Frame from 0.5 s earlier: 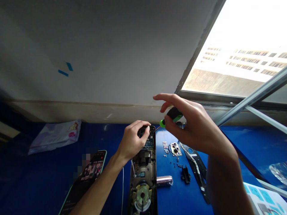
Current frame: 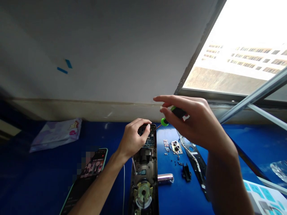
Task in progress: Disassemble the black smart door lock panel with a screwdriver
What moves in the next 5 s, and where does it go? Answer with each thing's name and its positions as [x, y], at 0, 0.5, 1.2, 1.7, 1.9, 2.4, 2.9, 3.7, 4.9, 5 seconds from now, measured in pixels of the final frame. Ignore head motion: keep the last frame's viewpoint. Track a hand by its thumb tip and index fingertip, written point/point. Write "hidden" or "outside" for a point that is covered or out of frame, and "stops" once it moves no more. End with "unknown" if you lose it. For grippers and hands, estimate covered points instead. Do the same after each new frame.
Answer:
green and black screwdriver: [171, 117] [172, 116] [174, 116] [175, 118] [182, 119] [219, 127] [212, 137] [211, 136] [144, 115] [143, 115]
left hand: [150, 124]/[153, 125] [149, 125]/[153, 125] [149, 136]/[156, 126] [148, 136]/[154, 129] [151, 136]/[154, 130] [165, 141]/[165, 141] [169, 145]/[169, 151] [169, 143]/[171, 147] [138, 140]/[140, 130] [138, 139]/[140, 130]
right hand: [163, 109]/[153, 103] [165, 111]/[154, 102] [163, 118]/[159, 103] [170, 116]/[161, 103] [179, 120]/[173, 102] [213, 126]/[219, 106] [208, 134]/[198, 122] [206, 134]/[197, 122] [136, 119]/[134, 107] [135, 118]/[135, 107]

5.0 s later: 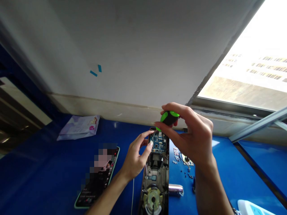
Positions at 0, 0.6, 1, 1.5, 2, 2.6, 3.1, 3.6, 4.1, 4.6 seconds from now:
green and black screwdriver: [166, 120] [168, 125] [166, 125] [167, 125] [168, 123] [170, 121] [171, 122] [172, 123] stops
left hand: [152, 142]/[154, 133] [152, 143]/[151, 130] stops
right hand: [158, 122]/[159, 111] [149, 118]/[163, 126] [159, 125]/[149, 113] [161, 128]/[150, 113] [162, 128]/[148, 110] [161, 119]/[154, 115] [160, 121]/[153, 109] [157, 119]/[155, 114] [160, 119]/[157, 115] [161, 120]/[155, 114]

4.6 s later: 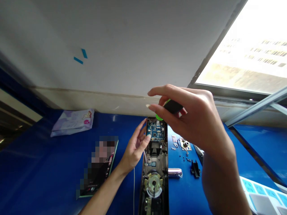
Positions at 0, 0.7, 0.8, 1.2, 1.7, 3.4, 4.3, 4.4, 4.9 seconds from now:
green and black screwdriver: [170, 108] [167, 111] [168, 112] [172, 110] [187, 108] [215, 139] [219, 139] [218, 138] [215, 135]
left hand: [150, 135]/[147, 119] [149, 135]/[147, 119] [149, 135]/[146, 119] [150, 135]/[147, 119] [149, 135]/[146, 122] [180, 140]/[181, 145] [177, 139]/[176, 144] [177, 140]/[176, 145] [176, 148]/[180, 140]
right hand: [155, 105]/[149, 99] [162, 115]/[147, 94] [154, 111]/[151, 101] [160, 109]/[153, 95] [181, 114]/[172, 90] [213, 140]/[202, 131] [215, 140]/[208, 132] [215, 140]/[207, 131] [208, 136]/[204, 126]

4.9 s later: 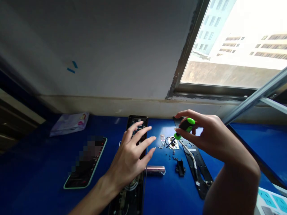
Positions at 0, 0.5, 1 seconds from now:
green and black screwdriver: [183, 130] [161, 124] [156, 122]
black smart door lock panel: [134, 164] [133, 165] [122, 165]
left hand: [151, 144]/[156, 137] [146, 165]/[137, 133] [137, 151]/[132, 123]
right hand: [176, 131]/[174, 122] [155, 123]/[158, 115] [149, 120]/[157, 116]

